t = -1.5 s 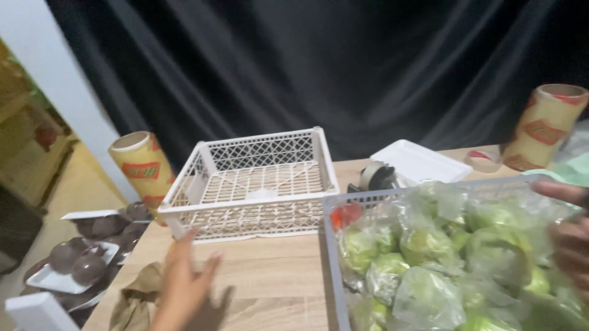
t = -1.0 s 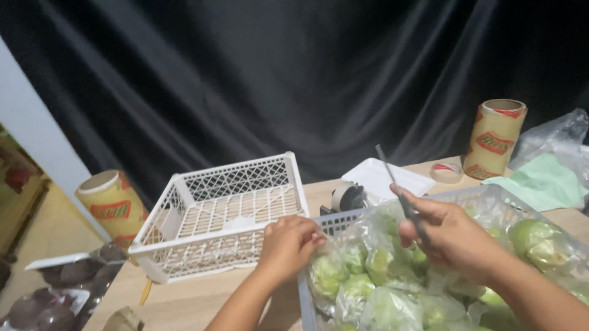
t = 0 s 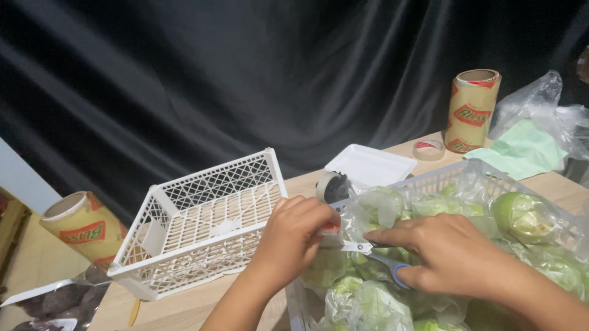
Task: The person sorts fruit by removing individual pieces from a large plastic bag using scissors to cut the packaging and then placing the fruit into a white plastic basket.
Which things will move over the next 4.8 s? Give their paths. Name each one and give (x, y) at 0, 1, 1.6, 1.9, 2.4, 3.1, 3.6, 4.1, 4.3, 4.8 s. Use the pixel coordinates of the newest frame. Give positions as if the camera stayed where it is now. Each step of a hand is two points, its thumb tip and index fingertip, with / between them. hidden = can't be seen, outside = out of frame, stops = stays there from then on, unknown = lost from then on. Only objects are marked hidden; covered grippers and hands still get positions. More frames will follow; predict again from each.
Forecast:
black and blue scissors: (368, 250) (367, 259) (360, 252) (387, 215) (399, 193) (442, 171) (412, 168) (405, 145) (491, 115) (507, 134)
green guava with orange patch: (322, 271) hidden (317, 276) (311, 265) (346, 227) (383, 221) (354, 245) (326, 276) (328, 272) (279, 226)
clear bag with red print: (327, 248) (346, 250) (325, 241) (306, 237) (335, 188) (367, 221) (341, 243) (336, 213) (388, 172) (414, 172)
left hand: (313, 235)/(332, 229) (339, 243)/(351, 238) (307, 218)/(332, 201) (292, 176)/(288, 185) (284, 66)/(283, 80) (300, 181)/(297, 187) (311, 278)/(301, 232) (341, 322)/(321, 228) (339, 311)/(315, 222) (297, 252)/(269, 204)
right hand: (407, 272)/(366, 236) (384, 280)/(359, 249) (398, 270)/(358, 240) (378, 242)/(381, 223) (375, 208)/(372, 212) (409, 195)/(429, 176) (376, 206)/(400, 178) (367, 173)/(391, 145) (439, 125)/(493, 96) (486, 123)/(498, 113)

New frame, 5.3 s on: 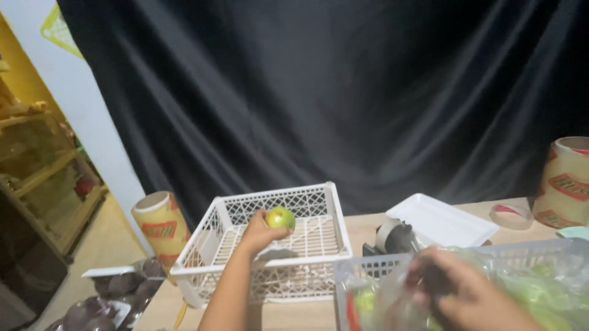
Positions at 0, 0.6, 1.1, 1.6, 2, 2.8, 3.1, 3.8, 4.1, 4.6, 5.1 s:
black and blue scissors: (437, 285) (445, 241) (460, 241) (465, 241) (479, 231) (494, 219) (499, 210) (479, 264) (456, 291) (427, 296) (428, 304)
green guava with orange patch: (280, 220) (303, 238) (304, 252) (302, 255) (303, 257) (309, 264) stops
clear bag with red print: (387, 299) (393, 329) stops
small green guava: (364, 303) (364, 303) (364, 303) (364, 303) (364, 303) (364, 303) (364, 303) (397, 298) (372, 299) (382, 302) (376, 307)
clear plastic bag: hidden hidden hidden hidden hidden hidden (395, 283) (401, 289) (378, 290) (387, 291) (386, 297)
left hand: (291, 232)/(274, 215) (312, 257)/(294, 230) (309, 258)/(296, 250) (300, 256)/(297, 256) (309, 262)/(295, 258) (307, 254)/(295, 234) (390, 268)/(418, 255) (399, 266)/(400, 265) (384, 271)/(381, 267) (384, 276)/(394, 274) (380, 280)/(384, 278)
right hand: (427, 297)/(409, 278) (428, 271)/(427, 254) (436, 269)/(442, 252) (440, 269)/(444, 246) (449, 260)/(447, 234) (476, 246)/(464, 216) (497, 234)/(471, 248) (495, 308)/(475, 262) (501, 330)/(471, 287) (470, 329)/(447, 296) (468, 330)/(446, 305)

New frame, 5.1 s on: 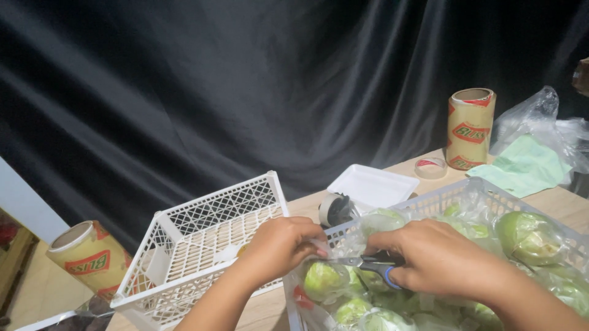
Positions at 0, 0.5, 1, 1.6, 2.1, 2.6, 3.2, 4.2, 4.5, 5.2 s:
black and blue scissors: (364, 263) (363, 270) (361, 279) (384, 182) (387, 177) (367, 208) (372, 204) (424, 175) (457, 159) (474, 165)
small green guava: (322, 279) (329, 281) (330, 289) (325, 304) (328, 306) (318, 253) (355, 274) (333, 247) (334, 244) (324, 235)
clear plastic bag: (327, 267) (332, 268) (334, 280) (328, 295) (328, 296) (321, 250) (355, 269) (346, 234) (375, 225) (395, 219)
left hand: (320, 252)/(323, 250) (320, 252)/(331, 249) (331, 259)/(346, 253) (345, 264)/(338, 218) (328, 289)/(327, 286) (291, 228)/(299, 231) (336, 262)/(337, 248) (337, 253)/(380, 266) (340, 270)/(356, 270) (342, 249)/(317, 215)
right hand: (398, 277)/(379, 260) (382, 287)/(353, 249) (375, 291)/(360, 267) (383, 214)/(386, 194) (386, 209)/(387, 185) (351, 235)/(354, 221) (359, 236)/(366, 212) (363, 196)/(395, 180) (407, 181)/(431, 160) (429, 172)/(457, 160)

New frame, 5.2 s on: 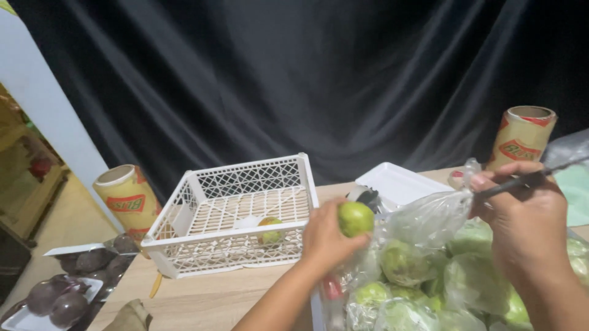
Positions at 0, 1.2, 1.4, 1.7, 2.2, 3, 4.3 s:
black and blue scissors: (525, 179) (432, 181) (427, 194) (420, 208) (402, 246) (386, 263) (460, 185)
small green guava: (355, 219) (247, 231) stops
clear plastic bag: (431, 217) (332, 220) stops
green guava: hidden (405, 225) (385, 276) (364, 264) (357, 262) (356, 274) (424, 194)
clear plastic bag: hidden (406, 218) (386, 252) (357, 247) (353, 249) (362, 258) (401, 203)
left hand: (366, 237)/(346, 202) (314, 199)/(307, 178) (403, 250)/(403, 224) (361, 224)/(355, 221) (358, 223)/(356, 220) (378, 236)/(380, 232) (346, 221)/(369, 230)
right hand: (474, 179)/(507, 172) (427, 213)/(422, 189) (403, 221)/(417, 203) (413, 235)/(400, 186) (431, 274)/(394, 233) (405, 281)/(381, 261) (420, 199)/(447, 182)

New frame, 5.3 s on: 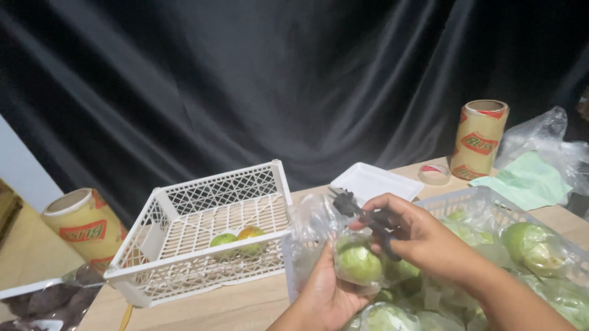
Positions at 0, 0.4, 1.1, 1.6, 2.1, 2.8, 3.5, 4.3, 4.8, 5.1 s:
black and blue scissors: (373, 223) (385, 200) (456, 169) (414, 168) (449, 151) (553, 133) (415, 228) (382, 250) (406, 196) (382, 220)
green guava: (359, 262) (372, 254) (352, 257) (184, 224) (190, 260) (164, 263) stops
clear plastic bag: (355, 257) (362, 247) (380, 216) (348, 252) (348, 252) (348, 252) hidden hidden hidden hidden
large green guava: hidden hidden hidden hidden hidden (447, 280) (337, 239) (344, 269) (327, 240) (345, 223)
clear plastic bag: hidden hidden hidden hidden hidden (446, 287) (335, 225) (347, 249) (323, 228) (330, 210)
left hand: (340, 232)/(367, 232) (335, 242)/(381, 242) (337, 238)/(369, 243) (197, 225)/(177, 221) (199, 253)/(190, 251) (473, 319)/(404, 302) (328, 195)/(328, 201) (342, 220)/(339, 226) (303, 192)/(307, 185) (293, 170)/(289, 168)
right hand: (386, 246)/(364, 216) (401, 225)/(387, 194) (436, 179)/(453, 161) (408, 200)/(411, 149) (446, 170)/(427, 150) (521, 146)/(513, 132) (448, 261)/(405, 220) (418, 267)/(378, 240) (387, 214)/(393, 198) (371, 216)/(348, 228)

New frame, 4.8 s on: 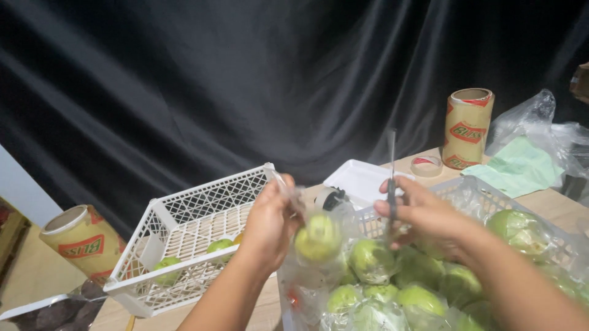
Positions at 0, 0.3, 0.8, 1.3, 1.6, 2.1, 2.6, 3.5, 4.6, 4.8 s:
black and blue scissors: (391, 188) (369, 214) (389, 198) (408, 179) (402, 187) (484, 151) (414, 171) (388, 202) (514, 104) (535, 111)
large green guava: (318, 237) (333, 219) (343, 220) (361, 231) (368, 256) (366, 269) (286, 235) (323, 235) (268, 212) (268, 212)
clear plastic bag: (313, 225) (318, 207) (320, 211) (355, 230) (368, 235) (397, 188) (380, 239) (380, 239) (380, 239) hidden
left hand: (292, 192)/(294, 185) (280, 171)/(275, 170) (281, 181)/(276, 191) (304, 210)/(309, 215) (325, 233)/(325, 214) (378, 288)/(358, 242) (276, 248)/(267, 211) unknown
right hand: (374, 208)/(380, 192) (358, 211)/(339, 224) (362, 200)/(354, 206) (374, 203)/(398, 190) (375, 199)/(396, 184) (440, 150)/(472, 143) (392, 192)/(404, 168) (358, 246)/(360, 211) (482, 134)/(489, 106) (501, 121)/(507, 106)

